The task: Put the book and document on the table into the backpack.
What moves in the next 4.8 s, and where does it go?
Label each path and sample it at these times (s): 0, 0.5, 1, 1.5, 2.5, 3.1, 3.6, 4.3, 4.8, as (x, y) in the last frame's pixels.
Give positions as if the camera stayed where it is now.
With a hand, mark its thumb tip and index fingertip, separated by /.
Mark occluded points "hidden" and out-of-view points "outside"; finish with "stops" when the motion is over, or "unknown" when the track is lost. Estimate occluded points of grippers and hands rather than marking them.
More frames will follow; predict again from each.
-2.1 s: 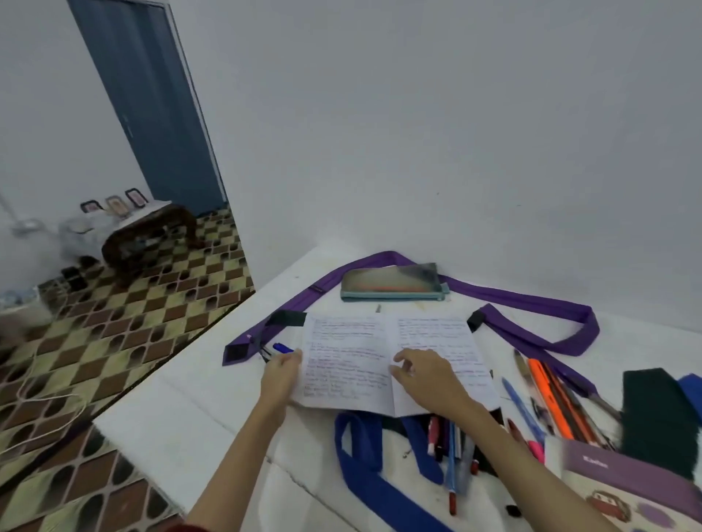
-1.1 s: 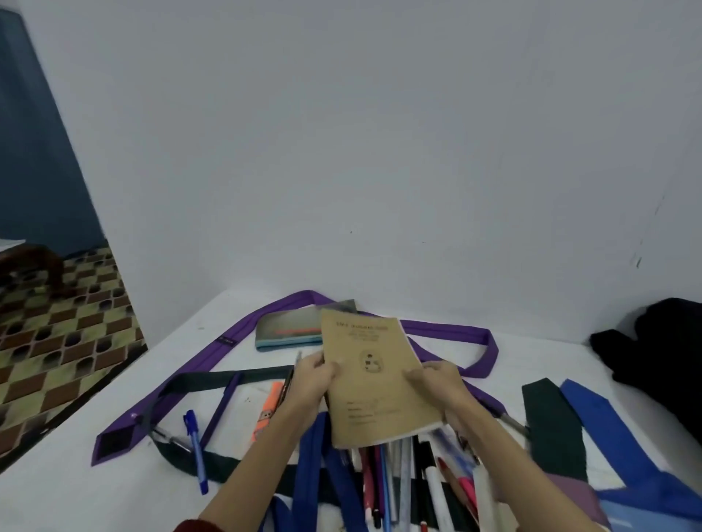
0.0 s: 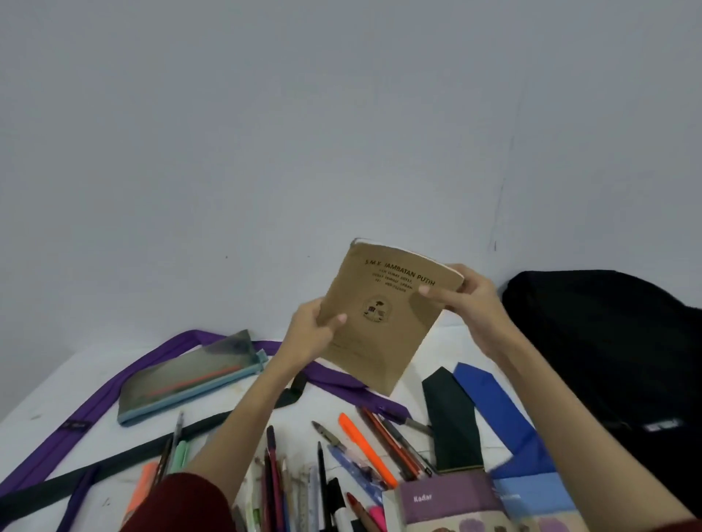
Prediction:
brown exercise book: (382, 315) (693, 378) outside outside (667, 331) (639, 327) hidden hidden hidden
Matematik textbook: (483, 507) (483, 507) (483, 507) (483, 507) (483, 507) (483, 507) (483, 507) outside outside
black backpack: (614, 351) (614, 351) outside outside outside outside outside outside outside
left hand: (345, 312)/(348, 305) (573, 299)/(584, 283) (686, 389)/(690, 409) outside outside outside outside (452, 475)/(425, 474) (536, 410)/(512, 398)
right hand: (418, 291)/(424, 274) (686, 337)/(672, 340) outside outside (650, 342)/(631, 326) (642, 335)/(632, 327) outside outside (642, 503)/(589, 523)

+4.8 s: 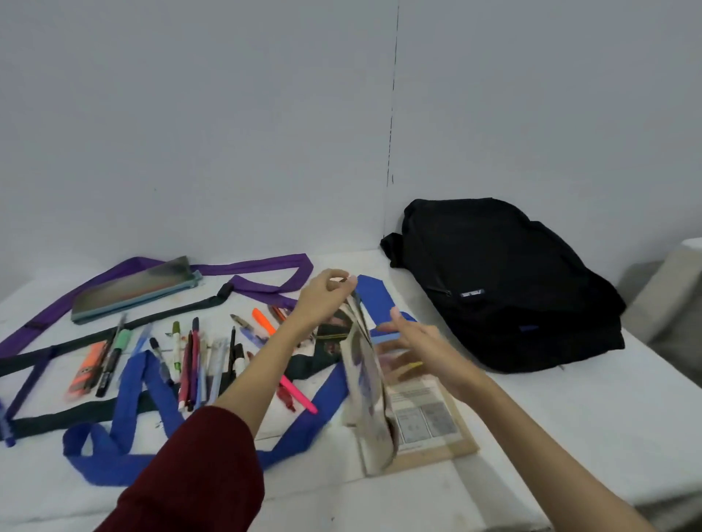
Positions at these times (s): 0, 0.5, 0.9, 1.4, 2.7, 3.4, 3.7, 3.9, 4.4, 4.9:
Matematik textbook: (389, 400) (402, 397) (415, 358) (425, 353) (610, 237) (499, 236) (498, 231) (487, 237) (467, 234) (473, 233)
black backpack: (505, 280) (505, 280) (505, 280) (505, 280) (511, 302) (537, 233) (534, 231) (532, 233) (534, 226) (535, 222)
left hand: (356, 273)/(351, 273) (368, 351)/(348, 345) (379, 306)/(391, 304) (405, 366)/(406, 352) (443, 200)/(447, 212) (536, 86)/(530, 95) (502, 97)/(538, 87) (513, 83)/(533, 85) (526, 72)/(527, 80) (532, 78)/(534, 86)
right hand: (389, 309)/(372, 331) (425, 370)/(440, 379) (432, 319)/(449, 311) (440, 341)/(441, 321) (653, 216)/(628, 222) (519, 229)/(515, 228) (508, 239)/(528, 261) (508, 253)/(504, 249) (481, 245)/(475, 238) (492, 245)/(487, 248)

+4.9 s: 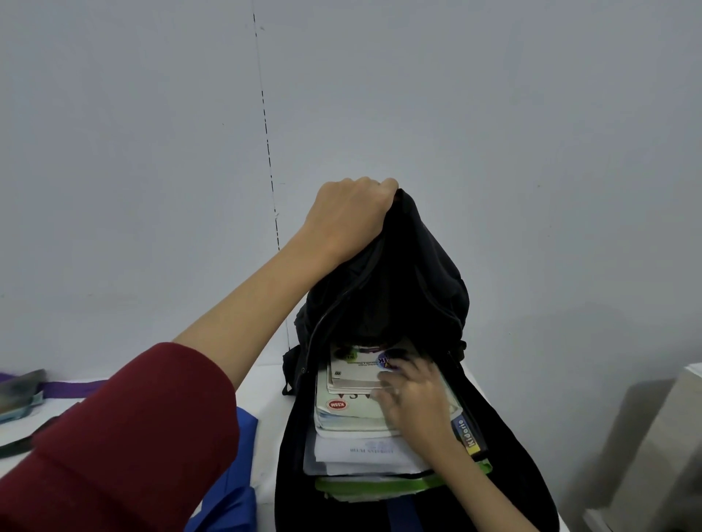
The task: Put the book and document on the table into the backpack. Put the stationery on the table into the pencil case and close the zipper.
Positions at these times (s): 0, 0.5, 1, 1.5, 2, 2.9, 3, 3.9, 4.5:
black backpack: (397, 378) (396, 390) (413, 480) (397, 476) (403, 436) (400, 418) (402, 418) (402, 479) (392, 483)
left hand: (369, 188)/(372, 198) (364, 199)/(367, 207) (407, 295)/(401, 309) outside (447, 339)/(455, 344) (443, 347)/(456, 341) (445, 349)/(456, 341) (489, 418)/(497, 414) outside
right hand: (375, 389)/(378, 389) (352, 380)/(352, 375) (488, 341)/(468, 328) outside (470, 391)/(460, 377) (472, 349)/(458, 350) (474, 345)/(461, 345) outside outside/(508, 519)

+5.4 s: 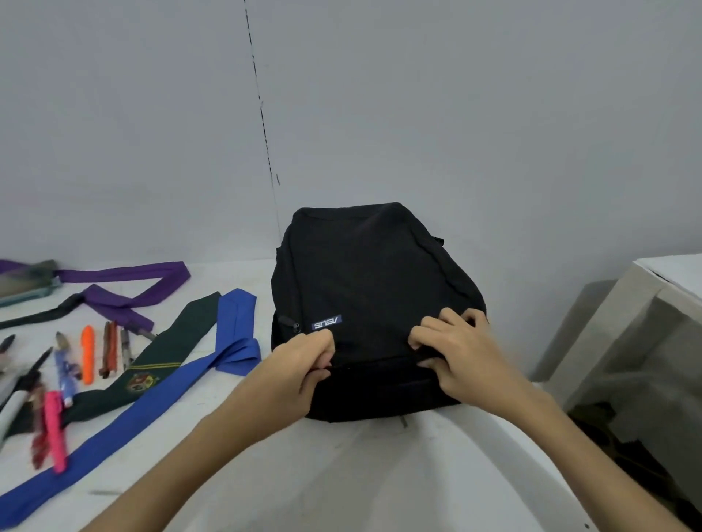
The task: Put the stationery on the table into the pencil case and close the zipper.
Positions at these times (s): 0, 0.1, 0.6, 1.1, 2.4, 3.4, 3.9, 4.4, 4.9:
black backpack: (373, 307) (370, 309) (379, 302) (391, 308) (398, 317) (396, 328) (399, 332) (402, 328) (397, 328)
left hand: (321, 366)/(319, 373) (304, 373)/(307, 383) (245, 346)/(239, 352) (247, 291)/(247, 290) (287, 336)/(288, 341) (276, 336)/(284, 337) (268, 277)/(276, 275) (269, 290)/(269, 304) (270, 285)/(273, 305)
right hand: (427, 375)/(417, 353) (397, 372)/(407, 349) (330, 365)/(356, 361) (278, 358)/(305, 357) (280, 328)/(277, 311) (291, 200)/(296, 197) (294, 197)/(292, 195) (294, 253)/(299, 252) (310, 209)/(310, 207)

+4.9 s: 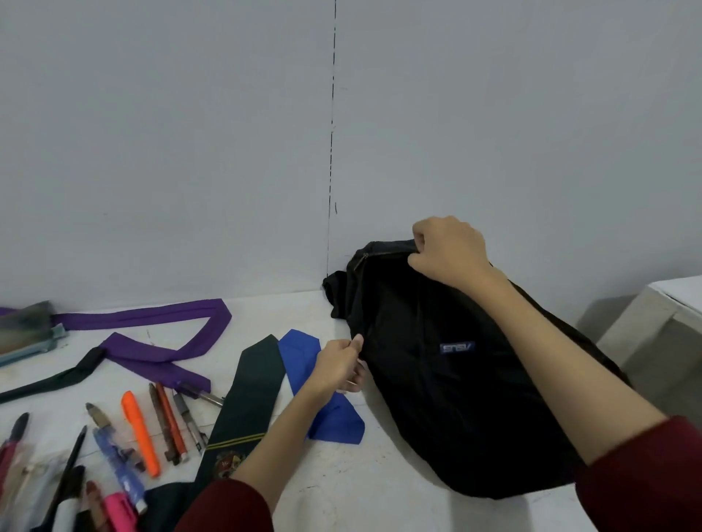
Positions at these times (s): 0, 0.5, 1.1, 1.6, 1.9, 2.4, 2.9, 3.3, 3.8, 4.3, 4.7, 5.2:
black backpack: (477, 367) (337, 290) stops
mesh pencil case with blue zipper: (26, 331) (26, 331) (26, 331) outside outside outside outside hidden hidden outside outside outside
left hand: (360, 333)/(365, 356) (243, 366)/(245, 388) outside outside outside outside outside outside outside outside outside outside
right hand: (424, 253)/(425, 251) (257, 339)/(271, 346) (31, 365)/(31, 358) (32, 347)/(35, 339) outside/(36, 304) outside outside outside outside outside outside outside

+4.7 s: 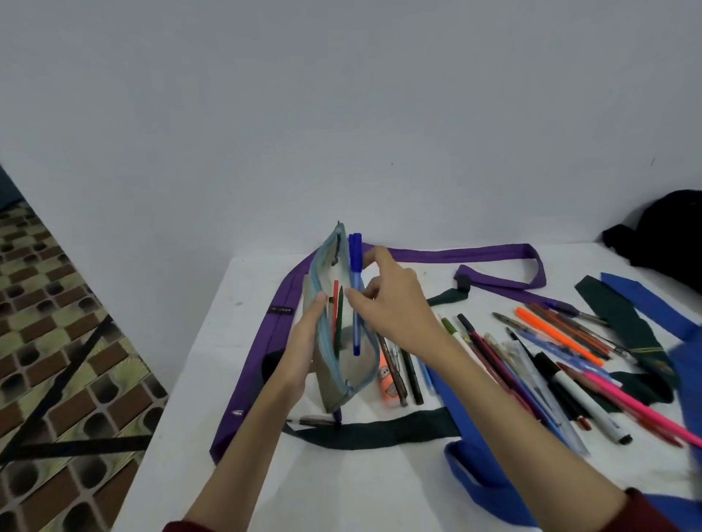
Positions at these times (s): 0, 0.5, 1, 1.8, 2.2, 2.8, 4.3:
mesh pencil case with blue zipper: (340, 320) (309, 326) (282, 321) (331, 315) (262, 295) (249, 303) (324, 324)
blue capped pen: (356, 292) (316, 344) (291, 346) (324, 309) (265, 314) (252, 318) (326, 339)
dark purple pen: (337, 415) (337, 415) (339, 374) (337, 311) hidden hidden (319, 348)
clear pen with black cap: (310, 422) (310, 422) (310, 422) (310, 422) (310, 422) hidden (334, 345)
left hand: (326, 293)/(342, 290) (299, 307)/(322, 311) (283, 308)/(302, 314) (317, 295)/(327, 293) (250, 279)/(269, 286) (237, 288)/(261, 292) (312, 307)/(335, 313)
right hand: (346, 284)/(356, 266) (361, 267)/(366, 280) (326, 356)/(342, 362) (330, 280)/(346, 259) (339, 303)/(342, 308) (290, 418)/(285, 416) (366, 345)/(382, 348)

